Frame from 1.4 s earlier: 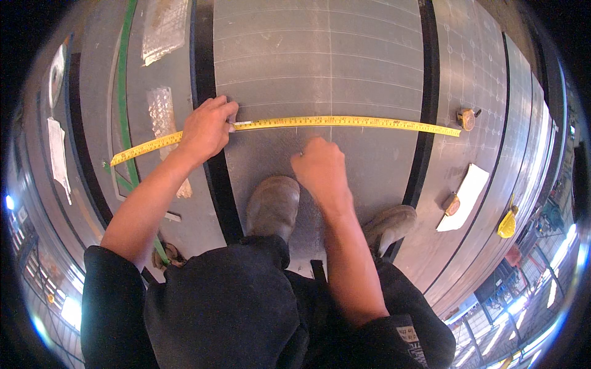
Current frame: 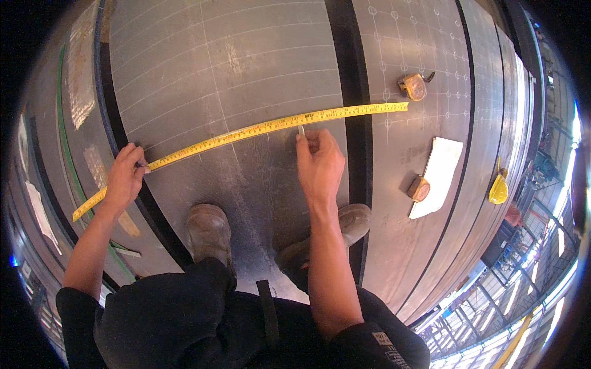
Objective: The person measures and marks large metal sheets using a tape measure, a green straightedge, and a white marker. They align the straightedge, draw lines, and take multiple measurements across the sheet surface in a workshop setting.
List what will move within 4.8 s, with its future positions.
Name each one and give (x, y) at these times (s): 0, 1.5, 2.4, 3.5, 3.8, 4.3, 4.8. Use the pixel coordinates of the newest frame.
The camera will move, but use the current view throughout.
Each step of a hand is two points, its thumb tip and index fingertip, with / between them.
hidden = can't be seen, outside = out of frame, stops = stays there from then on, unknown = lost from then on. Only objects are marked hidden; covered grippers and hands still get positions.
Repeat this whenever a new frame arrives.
yellow measuring tape strip: (233, 137) (240, 134) (240, 135) (211, 143) stops
white chalk marker: (301, 132) (326, 127) (324, 127) (194, 161) (190, 161) (188, 161) (199, 185)
left hand: (140, 170)/(137, 163) (138, 168)/(136, 161) (138, 169)/(136, 161) (149, 164)/(148, 158) stops
right hand: (303, 136)/(309, 138) (327, 131)/(332, 133) (326, 132)/(330, 134) (196, 167)/(204, 163) (190, 166)/(198, 165) (190, 166)/(199, 166) (201, 190)/(211, 181)

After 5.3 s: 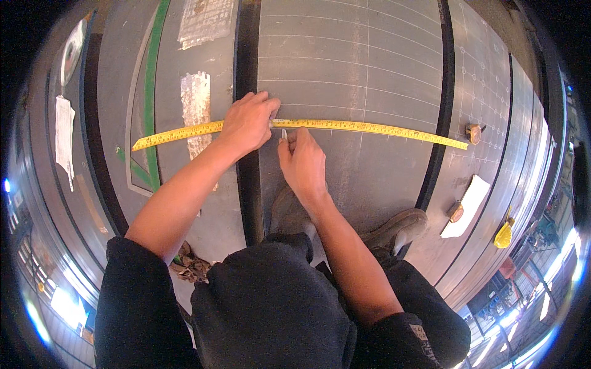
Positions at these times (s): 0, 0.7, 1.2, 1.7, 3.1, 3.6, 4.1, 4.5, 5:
yellow measuring tape strip: (330, 125) (328, 124) (325, 124) (355, 106) (466, 26) (466, 28) (486, 19) hidden outside
left hand: (262, 120)/(267, 115) (265, 121)/(269, 115) (264, 119)/(267, 115) (265, 100)/(262, 92) (326, 37)/(300, 16) (328, 41)/(310, 24) (369, 9)/outside unknown
right hand: (285, 141)/(293, 140) (281, 137)/(289, 136) (375, 105)/(386, 102) (520, 128)/(517, 127) unknown

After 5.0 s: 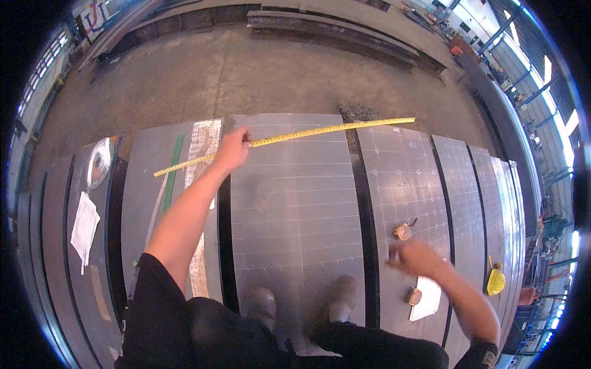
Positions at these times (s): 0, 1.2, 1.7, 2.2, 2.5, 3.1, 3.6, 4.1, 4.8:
yellow measuring tape strip: (286, 137) (287, 162) (290, 163) stops
white chalk marker: hidden hidden hidden hidden hidden hidden hidden (374, 284) (315, 169)
left hand: (248, 145)/(246, 139) (248, 163)/(247, 160) (260, 163)/(259, 160) (258, 164)/(257, 161) (258, 164)/(256, 161) (257, 165)/(256, 162) (259, 165)/(256, 162) (259, 165)/(258, 162) (253, 166)/(253, 163)
right hand: (388, 264)/(396, 256) (380, 329)/(384, 332) (380, 333)/(385, 336) (380, 332)/(384, 334) (379, 329)/(385, 333) (380, 327)/(385, 330) (379, 326)/(384, 328) (382, 286)/(373, 283) (318, 172)/(321, 172)

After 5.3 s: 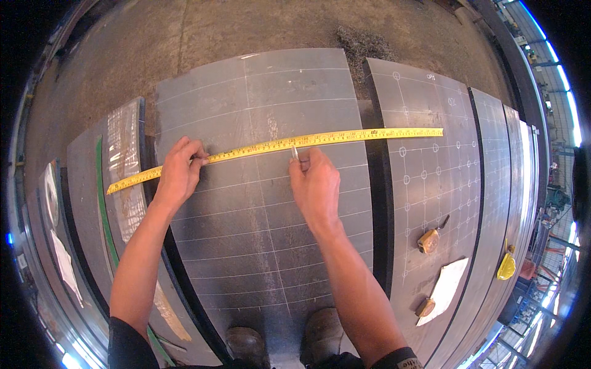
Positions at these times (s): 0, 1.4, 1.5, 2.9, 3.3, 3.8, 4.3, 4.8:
white chalk marker: (295, 154) (295, 201) (301, 197) (321, 149) (320, 150) (353, 159) (347, 147) (345, 147)
right hand: (298, 163)/(304, 162) (299, 209)/(309, 201) (301, 206)/(311, 197) (326, 158)/(329, 153) (325, 158)/(328, 155) (360, 165)/(363, 165) (352, 154)/(354, 151) (350, 155)/(352, 152)

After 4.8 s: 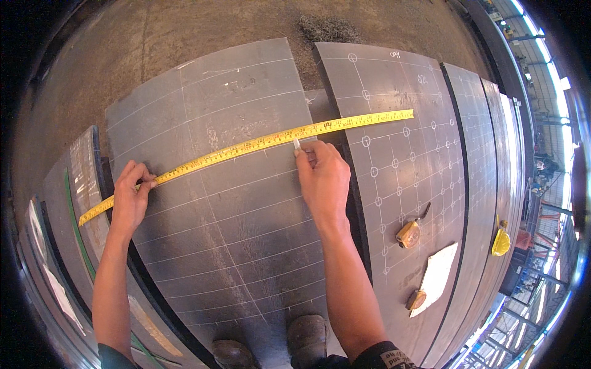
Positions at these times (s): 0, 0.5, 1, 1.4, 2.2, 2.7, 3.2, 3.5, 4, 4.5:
yellow measuring tape strip: (218, 157) (219, 156) (202, 163) (198, 162) stops
white chalk marker: (297, 146) (299, 191) (188, 197) (193, 196) (177, 181) (187, 178) (192, 175) (185, 178) (181, 179) (185, 197)
left hand: (150, 185)/(142, 181) (151, 182)/(145, 179) (158, 179)/(155, 174) (147, 183)/(146, 177) (143, 184)/(143, 183) stops
right hand: (303, 154)/(306, 150) (309, 194)/(318, 193) (198, 198)/(196, 184) (203, 195)/(201, 180) (182, 187)/(188, 185) (190, 186)/(198, 184) (196, 182)/(205, 182) (189, 184)/(196, 182) (185, 186)/(193, 184) (185, 203)/(196, 197)

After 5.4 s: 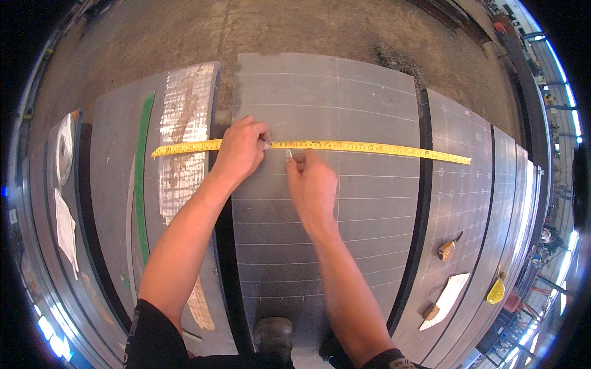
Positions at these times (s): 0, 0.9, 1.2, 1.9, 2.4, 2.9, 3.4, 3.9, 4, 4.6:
white chalk marker: (289, 154) (282, 158) (293, 171) (279, 176) (282, 178) (278, 172) (259, 153) (326, 207) (339, 218) (401, 268)
left hand: (259, 144)/(262, 139) (264, 142)/(265, 141) (263, 142)/(264, 141) (260, 143)/(259, 138) (240, 143)/(239, 136) (243, 145)/(244, 137) (241, 144)/(244, 137) (246, 144)/(248, 136) (242, 146)/(244, 138) (238, 139)/(237, 131)
right hand: (292, 161)/(299, 163) (281, 160)/(290, 159) (295, 180)/(304, 173) (286, 171)/(290, 161) (287, 178)/(290, 164) (286, 177)/(290, 164) (259, 154)/(268, 155) (256, 156)/(266, 151) (256, 178)/(267, 173) (406, 287)/(405, 274)

